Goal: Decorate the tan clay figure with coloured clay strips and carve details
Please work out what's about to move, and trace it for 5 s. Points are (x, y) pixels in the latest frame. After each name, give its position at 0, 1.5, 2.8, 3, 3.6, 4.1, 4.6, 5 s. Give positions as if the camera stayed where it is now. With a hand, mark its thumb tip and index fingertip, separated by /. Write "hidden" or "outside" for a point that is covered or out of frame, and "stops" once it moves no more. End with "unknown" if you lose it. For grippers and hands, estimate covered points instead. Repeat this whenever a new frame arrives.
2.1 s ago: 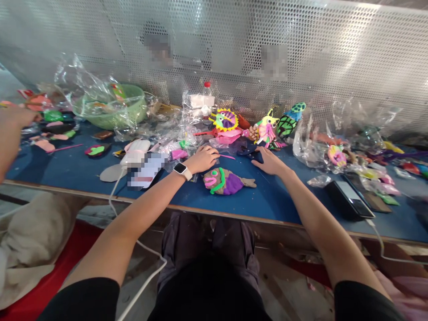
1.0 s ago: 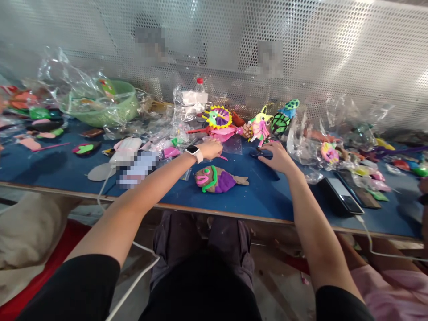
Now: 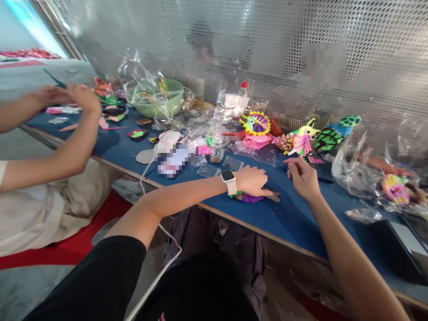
pink sculpting tool: (292, 160) (282, 166) (284, 172) (285, 170) (279, 160) (280, 162) (276, 159) (273, 153)
left hand: (272, 196)/(258, 188) (259, 177)/(244, 178) (255, 193)/(264, 183) (258, 196)/(268, 184) (228, 177)/(238, 175) (190, 156)/(182, 143) (208, 162)/(207, 155) (259, 190)/(264, 184)
right hand: (287, 160)/(282, 164) (276, 167)/(271, 166) (277, 166)/(271, 165) (279, 163)/(274, 168) (271, 154)/(271, 159) (272, 158)/(271, 161) (265, 156)/(267, 160) (265, 151)/(265, 162)

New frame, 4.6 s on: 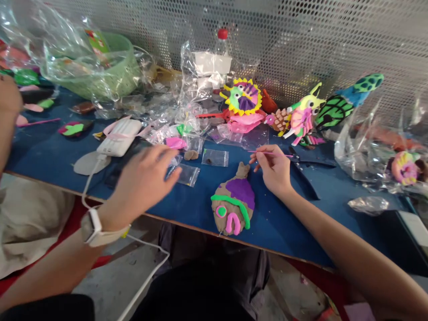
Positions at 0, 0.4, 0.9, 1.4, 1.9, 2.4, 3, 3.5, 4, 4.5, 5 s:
pink sculpting tool: (270, 152) (265, 144) (262, 151) stops
left hand: (177, 165)/(177, 153) (248, 200)/(254, 184) (241, 200)/(252, 181) (240, 202)/(253, 177) stops
right hand: (255, 150)/(257, 152) (255, 143)/(255, 154) (250, 152)/(250, 162) (249, 154)/(250, 162) (248, 156)/(249, 157) (250, 151)/(254, 154) (250, 153)/(249, 153) (249, 154)/(249, 152) (250, 154)/(249, 151) (246, 159)/(245, 152) (249, 155)/(248, 151)

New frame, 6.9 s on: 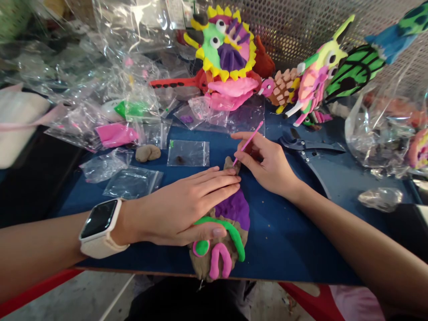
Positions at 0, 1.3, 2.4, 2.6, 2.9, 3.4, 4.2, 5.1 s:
pink sculpting tool: (248, 142) (241, 143) (247, 135) (243, 138) (241, 139) (245, 137) (238, 145) (244, 139)
left hand: (229, 240)/(244, 190) (228, 261)/(249, 205) (228, 261)/(248, 205) (227, 258)/(248, 205) stops
right hand: (233, 152)/(228, 140) (228, 156)/(224, 128) (233, 145)/(233, 122) (231, 149)/(228, 128) (229, 150)/(225, 134) (232, 147)/(229, 130) (225, 158)/(224, 138) (229, 149)/(230, 134)

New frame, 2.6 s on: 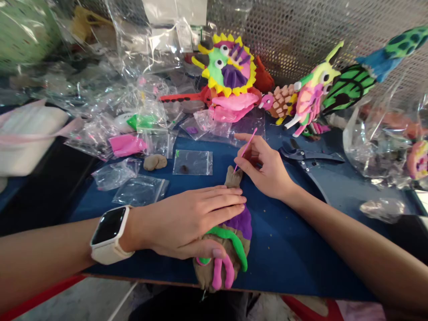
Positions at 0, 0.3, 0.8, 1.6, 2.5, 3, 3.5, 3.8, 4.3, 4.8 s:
pink sculpting tool: (245, 149) (244, 149) (247, 147) (241, 155) (246, 149) (243, 151) (245, 149) (249, 145) (241, 160) (239, 156)
right hand: (234, 159)/(231, 139) (232, 160)/(229, 144) (234, 157)/(232, 141) (228, 167)/(227, 148) (232, 159)/(233, 144) (230, 161)/(230, 153) (231, 159)/(233, 154) (234, 154)/(235, 152) (226, 171)/(226, 170) (224, 168)/(226, 166)

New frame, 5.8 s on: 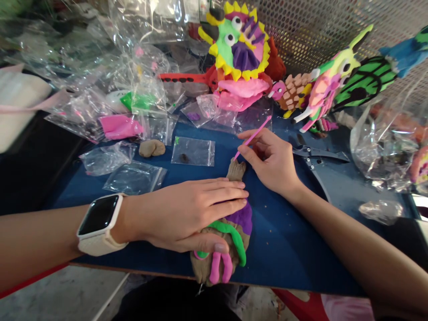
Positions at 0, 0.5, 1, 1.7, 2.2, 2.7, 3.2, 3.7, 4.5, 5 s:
pink sculpting tool: (252, 138) (261, 142) (251, 149) (250, 148) (253, 144) (256, 141) (253, 147) (255, 142) (259, 139) (262, 146)
right hand: (236, 146)/(237, 142) (241, 145)/(240, 147) (240, 149)/(237, 163) (239, 146)/(237, 161) (243, 142)/(239, 154) (247, 137)/(242, 149) (242, 145)/(240, 160) (245, 138)/(241, 151) (251, 135)/(245, 148) (255, 140)/(247, 160)

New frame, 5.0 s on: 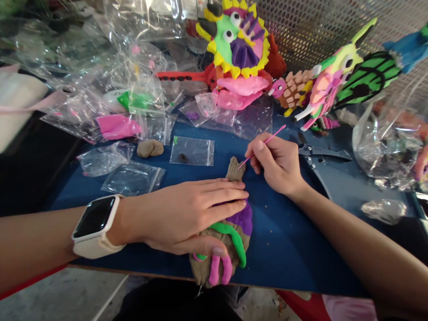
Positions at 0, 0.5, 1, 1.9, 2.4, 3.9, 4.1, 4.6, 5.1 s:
pink sculpting tool: (262, 145) (256, 157) (253, 157) (254, 148) (253, 160) (254, 148) (249, 157) (249, 160) (248, 155)
left hand: (229, 261)/(256, 213) (231, 269)/(255, 226) (231, 265)/(253, 222) (231, 270)/(254, 224) (230, 265)/(254, 223) (228, 261)/(253, 223) (230, 267)/(253, 222) stops
right hand: (254, 139)/(247, 159) (249, 155)/(241, 174) (244, 155)/(238, 173) (244, 145)/(241, 160) (241, 160)/(237, 176) (241, 147)/(239, 163) (236, 156)/(236, 172) (236, 161)/(234, 177) (236, 150)/(235, 168)

